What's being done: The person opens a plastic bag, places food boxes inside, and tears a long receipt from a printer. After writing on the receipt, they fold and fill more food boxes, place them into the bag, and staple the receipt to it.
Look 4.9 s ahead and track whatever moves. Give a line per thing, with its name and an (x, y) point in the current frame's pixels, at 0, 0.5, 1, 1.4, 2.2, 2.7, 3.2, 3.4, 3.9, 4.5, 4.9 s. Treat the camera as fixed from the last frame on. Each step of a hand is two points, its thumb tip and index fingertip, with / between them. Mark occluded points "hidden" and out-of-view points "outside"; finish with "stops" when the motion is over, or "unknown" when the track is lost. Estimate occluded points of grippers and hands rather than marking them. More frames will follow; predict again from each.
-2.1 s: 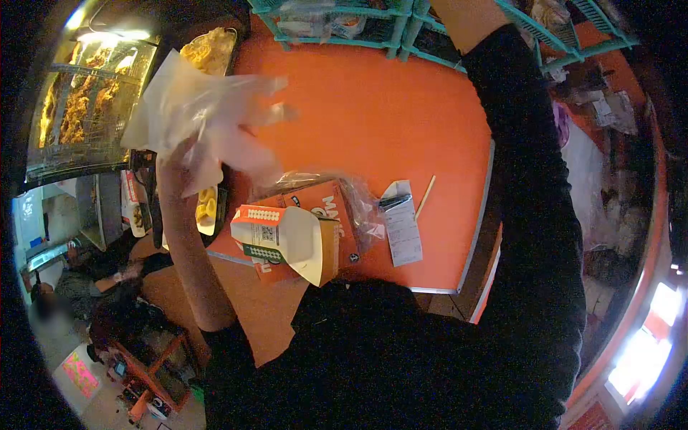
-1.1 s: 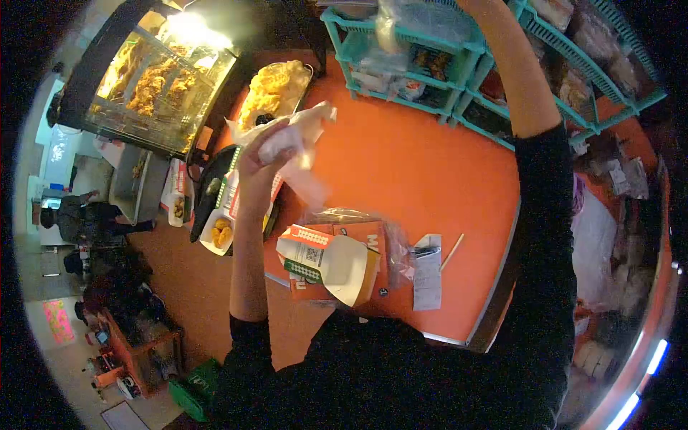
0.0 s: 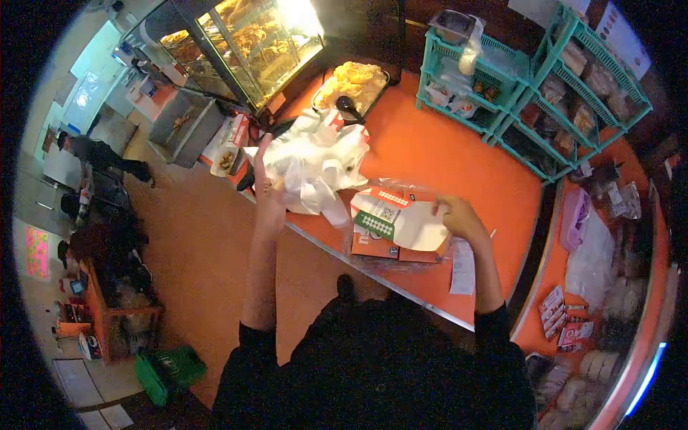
bunch of clear plastic gloves: (314, 161) (397, 197) (388, 215) (390, 221) hidden hidden hidden hidden hidden hidden hidden
empty open paper food box: (400, 220) (474, 179) (468, 186) (468, 186) (468, 186) (466, 183) (388, 214) (381, 211) stops
orange printed meal box: (374, 239) (374, 239) hidden hidden (381, 222) (376, 240) stops
orange printed meal box: (424, 247) (424, 247) hidden hidden (430, 223) (423, 221) (424, 241) stops
clear plastic carrier bag: (396, 253) (396, 253) (396, 253) (396, 253) (396, 253) (396, 253) (396, 253) (396, 253) (409, 237) stops
left hand: (291, 168)/(273, 139) (372, 191)/(379, 177) (374, 223)/(377, 210) (376, 229)/(381, 211) (386, 232)/(390, 200) (423, 266)/(436, 230) (356, 244)/(349, 230) (351, 235)/(347, 223) (338, 237)/(346, 224) (365, 273)/(365, 250) (411, 268)/(436, 265)
right hand: (445, 216)/(437, 207) (494, 196)/(496, 198) (413, 252)/(423, 227) (424, 237)/(447, 203) (409, 229)/(445, 206) (491, 193)/(505, 191) (443, 201)/(437, 188) (467, 211)/(468, 204) (468, 251)/(467, 247) (459, 259)/(469, 253) (456, 262)/(456, 256)

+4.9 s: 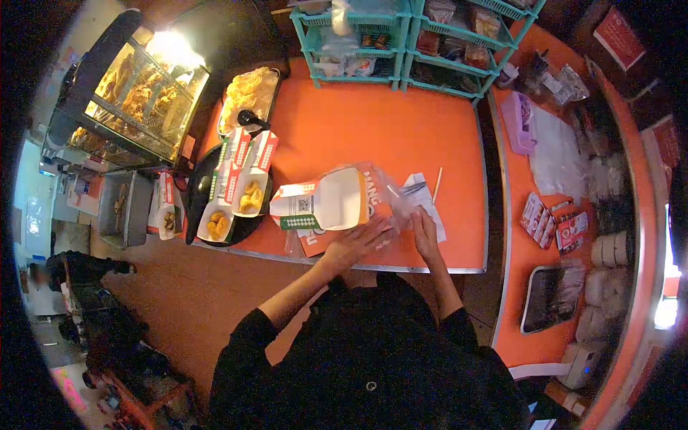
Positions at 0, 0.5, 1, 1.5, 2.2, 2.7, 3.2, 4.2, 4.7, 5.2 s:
empty open paper food box: (318, 202) (318, 202) (318, 202) (318, 202) (324, 200) (323, 202) (324, 208) (308, 195) (337, 182) (412, 90)
orange printed meal box: (320, 236) (320, 236) (320, 236) (320, 236) (320, 236) (320, 236) (320, 236) (299, 227) (322, 218) (383, 116)
orange printed meal box: (370, 199) (370, 199) (370, 199) (370, 199) (370, 199) (370, 199) (370, 199) (360, 214) (376, 213) (430, 124)
clear plastic carrier bag: (365, 213) (352, 220) (318, 228) (314, 231) (321, 229) (323, 218) (320, 213) (318, 188) (343, 176) (406, 92)
left hand: (368, 244)/(390, 230) (368, 252)/(382, 237) (312, 289)/(307, 276) (310, 266)/(303, 259) (294, 261)/(290, 239) (293, 245)/(290, 241) (275, 234)/(272, 227) (258, 226)/(247, 175) (229, 150)/(244, 118) (335, 22)/(334, 21)
right hand: (411, 218)/(409, 212) (396, 227)/(392, 221) (377, 198)/(380, 180) (345, 179)/(350, 154) (370, 187)/(365, 164) (370, 194)/(363, 159) (375, 186)/(383, 149) (378, 161)/(403, 149) (394, 93)/(426, 106) (456, 28)/(477, 31)

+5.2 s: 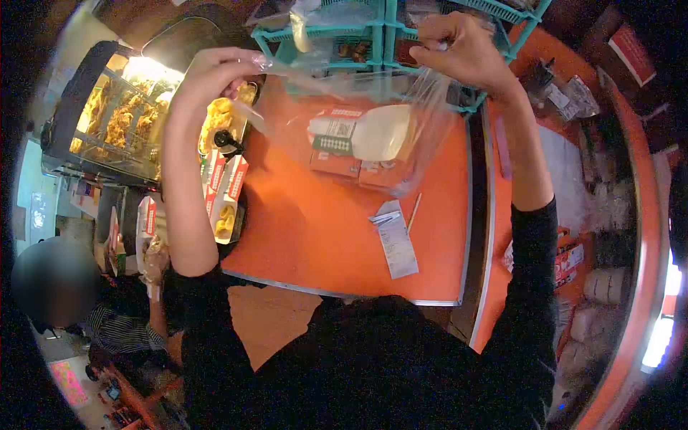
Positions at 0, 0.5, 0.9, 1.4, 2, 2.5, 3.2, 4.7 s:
empty open paper food box: (359, 131) (371, 96) stops
orange printed meal box: (335, 156) (345, 136) (350, 125) stops
orange printed meal box: (387, 166) (401, 130) stops
clear plastic carrier bag: (355, 131) (377, 100) (377, 100) (377, 100) (377, 100) (377, 100) (377, 100) (387, 88)
short paper receipt: (396, 241) (396, 241) (383, 254) (370, 225) (372, 218) (414, 94) (419, 87) (436, 89)
small metal stapler: (385, 216) (385, 216) (378, 226) (413, 219) (405, 184) (464, 70) (480, 77) (462, 85)
left hand: (257, 63)/(263, 57) (382, 122)/(379, 109) (383, 210)/(374, 203) (360, 191)/(361, 190) (373, 182)/(371, 177) (412, 49)/(412, 55) (428, 56)/(432, 50) (443, 92)/(462, 65)
right hand: (412, 47)/(444, 48) (417, 159)/(412, 139) (383, 233)/(383, 220) (414, 219)/(412, 212) (383, 182)/(390, 185) (449, 60)/(460, 61) (494, 45)/(486, 56) (482, 50)/(466, 63)

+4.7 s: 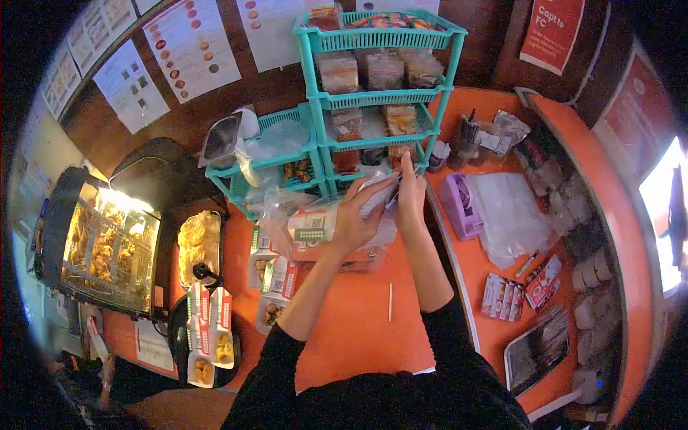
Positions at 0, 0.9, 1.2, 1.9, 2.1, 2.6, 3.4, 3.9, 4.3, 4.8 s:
empty open paper food box: (320, 224) (320, 224) (323, 220) (376, 209) (371, 214) (380, 212) stops
orange printed meal box: (312, 245) (312, 245) (313, 247) (375, 229) (369, 232) stops
orange printed meal box: (363, 253) (363, 253) (351, 243) (406, 224) stops
clear plastic carrier bag: (333, 220) (321, 225) (329, 224) (380, 204) (376, 208) (384, 212) stops
short paper receipt: (376, 193) (375, 210) (400, 227) (417, 198) (408, 203) (409, 209) stops
small metal stapler: (396, 191) (415, 254) hidden hidden hidden (344, 278) (347, 296) (356, 295) (353, 299) (391, 282)
long paper receipt: hidden hidden hidden hidden hidden hidden hidden hidden (48, 295) (350, 312)
left hand: (380, 209)/(390, 181) (301, 261)/(282, 244) (299, 246)/(280, 233) (348, 204)/(357, 201) (337, 239)/(325, 221) (132, 320)/(127, 321) (62, 313)/(58, 310) (46, 288)/(43, 286) (53, 297)/(50, 297) (356, 332)/(356, 313)
right hand: (405, 153)/(395, 170) (400, 251)/(403, 244) (383, 237)/(388, 227) (432, 201)/(430, 198) (439, 226)/(440, 224) (337, 289)/(341, 274) (351, 303)/(356, 297) (352, 301)/(363, 289) (353, 304)/(359, 294) (388, 291)/(390, 283)

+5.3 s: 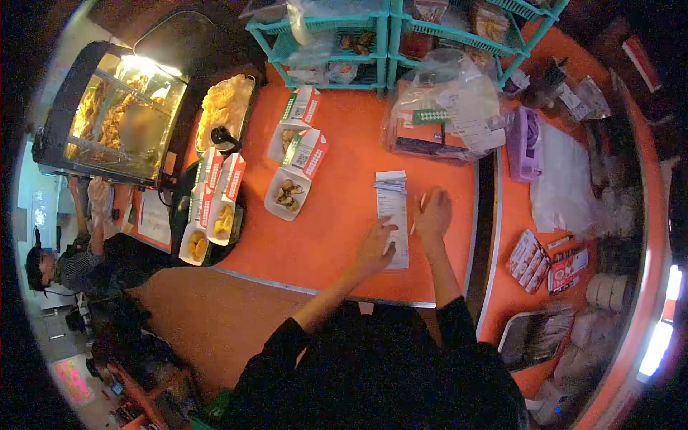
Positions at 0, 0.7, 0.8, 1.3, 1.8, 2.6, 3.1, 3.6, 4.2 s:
thin wooden stick: (417, 213) (414, 218) (411, 214) (416, 222) (404, 222) (423, 199) (408, 198) stops
paper box of yellow dumplings: (225, 203) (225, 203) (225, 203) (225, 203) (225, 203) (225, 203) (225, 203) (241, 205) (348, 216)
left hand: (398, 248)/(397, 220) (381, 250)/(375, 197) stops
right hand: (408, 202)/(420, 187) (395, 210)/(395, 212) (393, 206)/(394, 209) (400, 212)/(398, 214) (392, 210)/(394, 209) (411, 200)/(416, 208) (327, 177)/(329, 169) (255, 189)/(250, 166) (338, 66)/(338, 54)

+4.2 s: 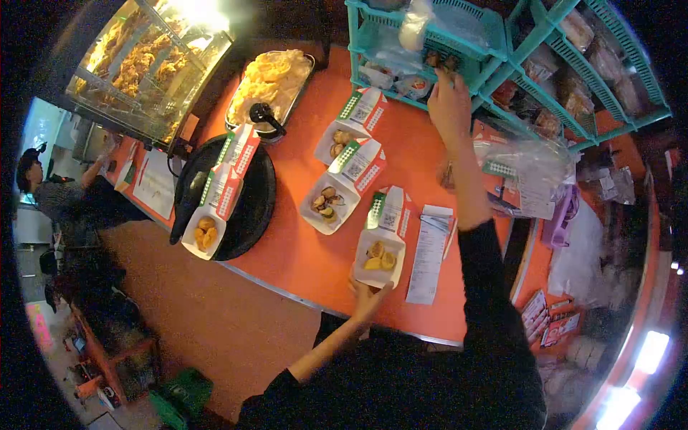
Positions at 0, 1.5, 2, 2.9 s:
paper box of yellow dumplings: (382, 239) (392, 258) (365, 294) (362, 284)
small dark sauce sachet: (435, 61) (434, 161) stops
small dark sauce sachet: (448, 64) (386, 279) (348, 288) hidden
left hand: (388, 289)/(363, 270) (392, 235)/(398, 218) (367, 338)/(363, 322) (351, 270)/(349, 266)
right hand: (438, 89)/(440, 76) (439, 258)/(427, 239) (404, 327)/(401, 315) (353, 260)/(367, 256)

